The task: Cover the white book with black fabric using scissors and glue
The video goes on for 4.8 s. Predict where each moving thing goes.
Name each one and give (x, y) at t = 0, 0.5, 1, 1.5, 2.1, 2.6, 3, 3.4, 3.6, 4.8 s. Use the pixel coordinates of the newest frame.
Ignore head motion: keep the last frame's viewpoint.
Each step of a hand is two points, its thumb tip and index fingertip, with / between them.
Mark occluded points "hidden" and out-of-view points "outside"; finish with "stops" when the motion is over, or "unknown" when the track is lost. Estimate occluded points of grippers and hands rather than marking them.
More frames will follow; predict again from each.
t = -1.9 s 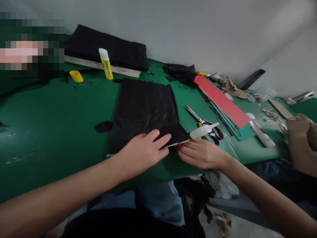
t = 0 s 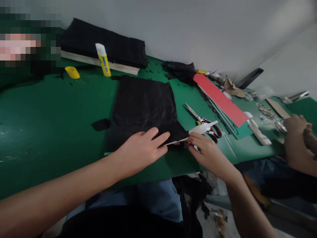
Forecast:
left hand: (156, 148)/(163, 147) (156, 148)/(163, 147) (155, 147)/(164, 147) (155, 148)/(163, 147) (157, 148)/(163, 148) (157, 148)/(163, 148) (155, 148)/(172, 146) (156, 147)/(178, 147) stops
right hand: (189, 143)/(183, 145) (187, 145)/(183, 148) (185, 144)/(188, 148) (188, 147)/(188, 143) (183, 146)/(183, 141) (181, 147)/(181, 141) (184, 144)/(181, 145) (184, 144)/(181, 142) (187, 145)/(185, 146) (191, 155)/(179, 151)

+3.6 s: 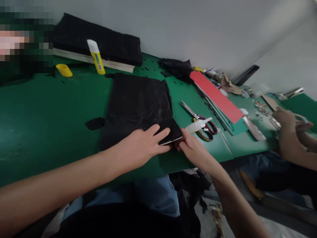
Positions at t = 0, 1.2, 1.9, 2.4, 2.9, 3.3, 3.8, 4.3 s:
left hand: (149, 145)/(172, 146) (150, 144)/(174, 146) (151, 143)/(173, 145) (146, 135)/(172, 133) (147, 136)/(171, 134) (147, 137)/(171, 133) (150, 138)/(171, 135) (158, 143)/(173, 141)
right hand: (182, 142)/(180, 143) (186, 152)/(175, 148) (184, 152)/(174, 146) (185, 152)/(176, 143) (193, 150)/(184, 137) (192, 152)/(184, 145) (179, 159)/(174, 151) (182, 158)/(178, 151)

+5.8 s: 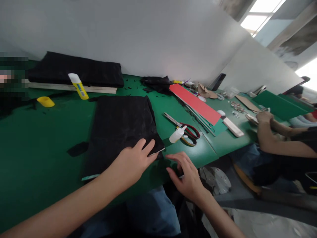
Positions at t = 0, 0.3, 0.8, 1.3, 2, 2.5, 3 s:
left hand: (142, 157)/(158, 151) (140, 157)/(158, 151) (138, 157)/(158, 151) (138, 158)/(158, 152) (137, 151)/(157, 132) (134, 146)/(151, 125) (143, 162)/(163, 145)
right hand: (168, 168)/(165, 159) (172, 164)/(171, 158) (201, 153)/(199, 158) (208, 146)/(212, 143) (172, 160)/(164, 159) (172, 155)/(165, 151) (164, 132)/(157, 126)

